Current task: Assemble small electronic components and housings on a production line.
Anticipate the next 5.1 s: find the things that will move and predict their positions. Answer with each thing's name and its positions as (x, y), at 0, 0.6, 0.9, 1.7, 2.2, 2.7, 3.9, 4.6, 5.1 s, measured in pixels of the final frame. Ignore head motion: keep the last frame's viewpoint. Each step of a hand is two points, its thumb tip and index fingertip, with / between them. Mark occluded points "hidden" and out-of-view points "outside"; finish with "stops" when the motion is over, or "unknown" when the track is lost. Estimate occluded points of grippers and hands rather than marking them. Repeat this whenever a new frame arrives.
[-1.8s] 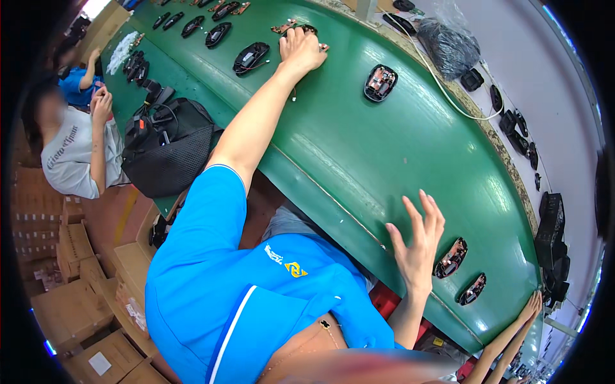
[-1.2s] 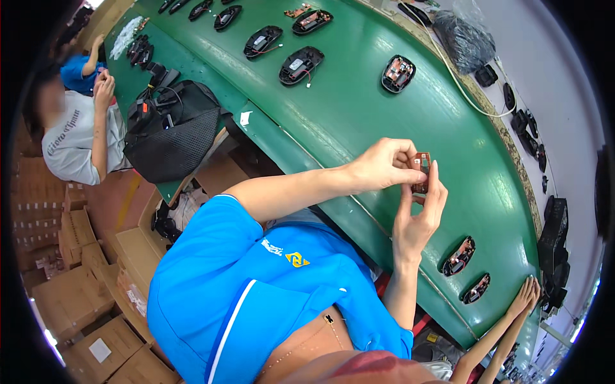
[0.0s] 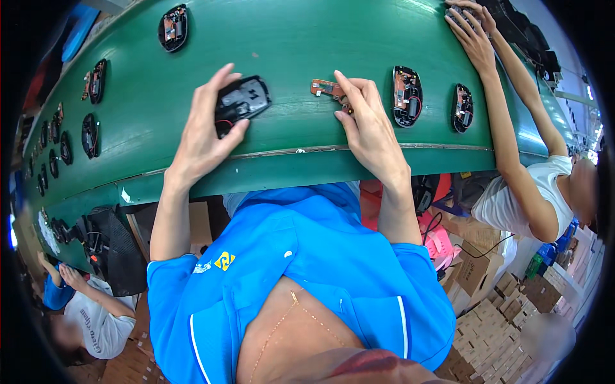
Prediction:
copper-colored circuit board: (331, 92) (308, 101) (294, 104) (285, 113) (280, 115) (283, 112) (296, 111) stops
black mouse housing: (240, 100) (277, 115) (277, 114) (278, 119) (278, 119) (279, 119) (293, 116) (294, 116) (298, 115)
left hand: (239, 122)/(227, 66) (253, 132)/(253, 74) (258, 135)/(261, 80) (273, 105)/(283, 80) (274, 106)/(279, 89) (279, 106)/(283, 90) (285, 108)/(289, 89) (288, 107)/(289, 88) (292, 106)/(294, 88)
right hand: (338, 115)/(335, 78) (322, 127)/(317, 91) (311, 126)/(300, 94) (310, 117)/(299, 86) (295, 104)/(287, 88) (290, 118)/(289, 114) (316, 141)/(321, 130) (300, 126)/(295, 113) (310, 117)/(303, 104)

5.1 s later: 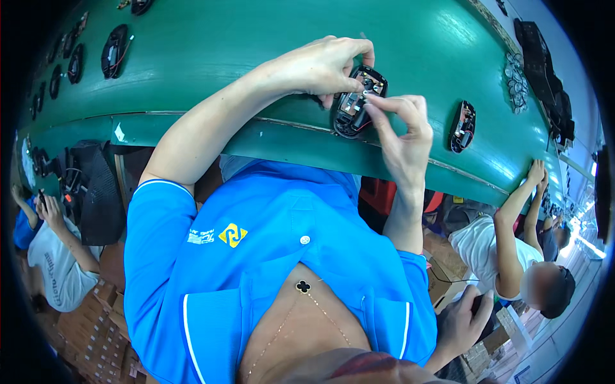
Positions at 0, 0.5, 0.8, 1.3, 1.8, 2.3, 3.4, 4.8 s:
copper-colored circuit board: (357, 97) (358, 97) (357, 98) (354, 98) (359, 100) (426, 86) stops
black mouse housing: (358, 102) (360, 103) (358, 103) (356, 105) (360, 106) (428, 91) stops
left hand: (356, 89)/(363, 72) (357, 88)/(365, 71) (359, 88)/(365, 73) (348, 86)/(359, 74) (351, 78)/(362, 68) (401, 62)/(408, 41) (378, 105)/(394, 95) (354, 127)/(363, 127)
right hand: (375, 110)/(375, 95) (370, 113)/(374, 112) (368, 111)/(375, 110) (358, 110)/(367, 108) (359, 104)/(367, 101) (382, 107)/(388, 95) (367, 125)/(363, 119) (485, 236)/(481, 247)

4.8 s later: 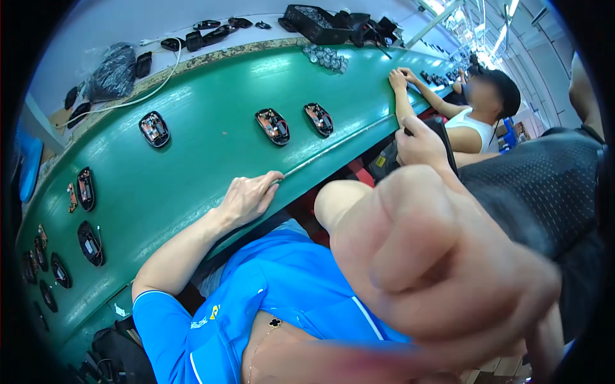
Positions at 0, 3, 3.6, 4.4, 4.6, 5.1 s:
copper-colored circuit board: (72, 198) (72, 198) (83, 178) (148, 140) (208, 147) (250, 164)
black mouse housing: (90, 243) (90, 243) (90, 243) (90, 243) (95, 230) (104, 222)
right hand: (403, 141)/(411, 148) (518, 107)/(527, 74) (102, 183)/(95, 181) (149, 167)/(145, 138) (210, 169)/(209, 144) (249, 181)/(253, 157)

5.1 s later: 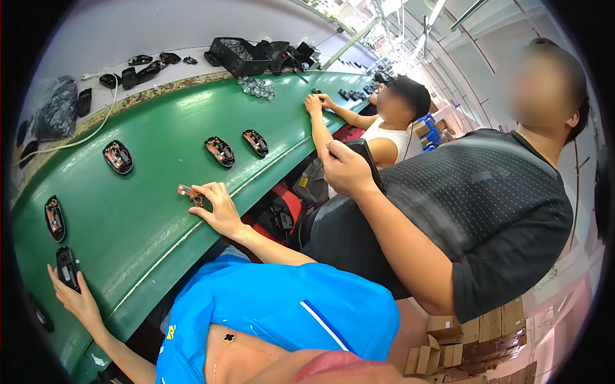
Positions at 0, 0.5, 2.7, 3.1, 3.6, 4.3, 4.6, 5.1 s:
copper-colored circuit board: (190, 195) (184, 196) (154, 215) (153, 216) (154, 226) (155, 225) (157, 227) (156, 218)
black mouse housing: (67, 270) (111, 246) (144, 214) (143, 214) (148, 222) (147, 225) (150, 228) (149, 222)
left hand: (72, 275)/(50, 266) (115, 266)/(91, 232) (128, 214)/(131, 206) (128, 214)/(132, 207) (142, 212)/(140, 201) (144, 219)/(144, 208) stops
right hand: (193, 211)/(193, 188) (186, 215)/(187, 190) (169, 213)/(152, 196) (169, 212)/(151, 195) (167, 214)/(150, 193) (153, 225)/(154, 221) (154, 221)/(157, 215) (178, 222)/(174, 217)

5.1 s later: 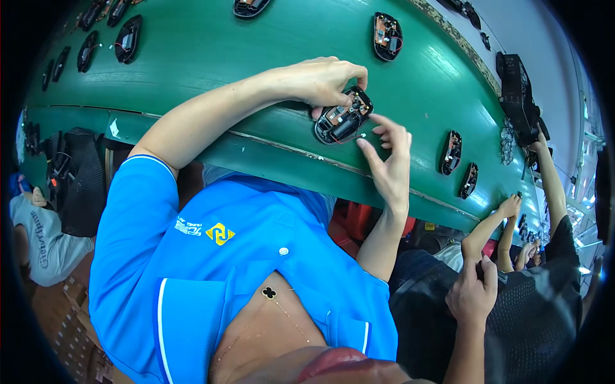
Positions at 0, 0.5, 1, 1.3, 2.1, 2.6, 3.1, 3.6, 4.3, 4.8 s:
right hand: (360, 146)/(363, 138) (360, 149)/(367, 141) (331, 128)/(337, 118) (340, 127)/(342, 119) (353, 126)/(359, 126) (350, 124)/(359, 122) (351, 126)/(358, 124) (353, 127)/(361, 126) stops

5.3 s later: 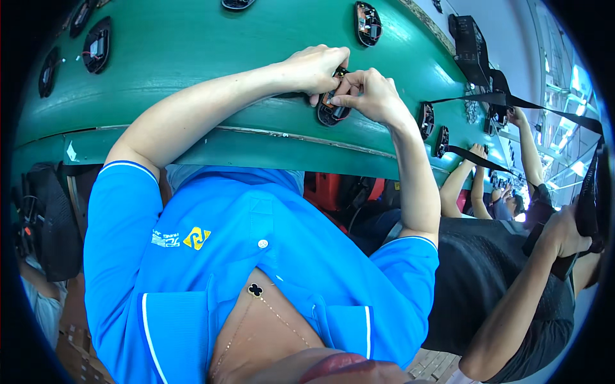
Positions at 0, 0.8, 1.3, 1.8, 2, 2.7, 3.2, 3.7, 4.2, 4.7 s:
copper-colored circuit board: (332, 95) (342, 84) (369, 95) stops
black mouse housing: (334, 99) (344, 88) (372, 97) stops
black mouse housing: (97, 44) (97, 44) (97, 44) (108, 36) (125, 43) (256, 93) (259, 87) (261, 88) (270, 85) (266, 88)
copper-colored circuit board: hidden hidden hidden outside outside outside outside (314, 65) stops
left hand: (330, 82)/(336, 73) (310, 66)/(318, 54) (148, 15)/(135, 3) (136, 35)/(114, 22) (156, 52)/(148, 20) (241, 105)/(272, 74) (261, 66)/(258, 57) (263, 73)/(260, 65) (250, 102)/(257, 92) (253, 82)/(255, 71)
right hand: (335, 109)/(343, 106) (318, 96)/(365, 70) (266, 36)/outside outside outside outside (281, 8)/outside (312, 88)/(320, 68) (275, 107)/(294, 67) (264, 116)/(287, 65)

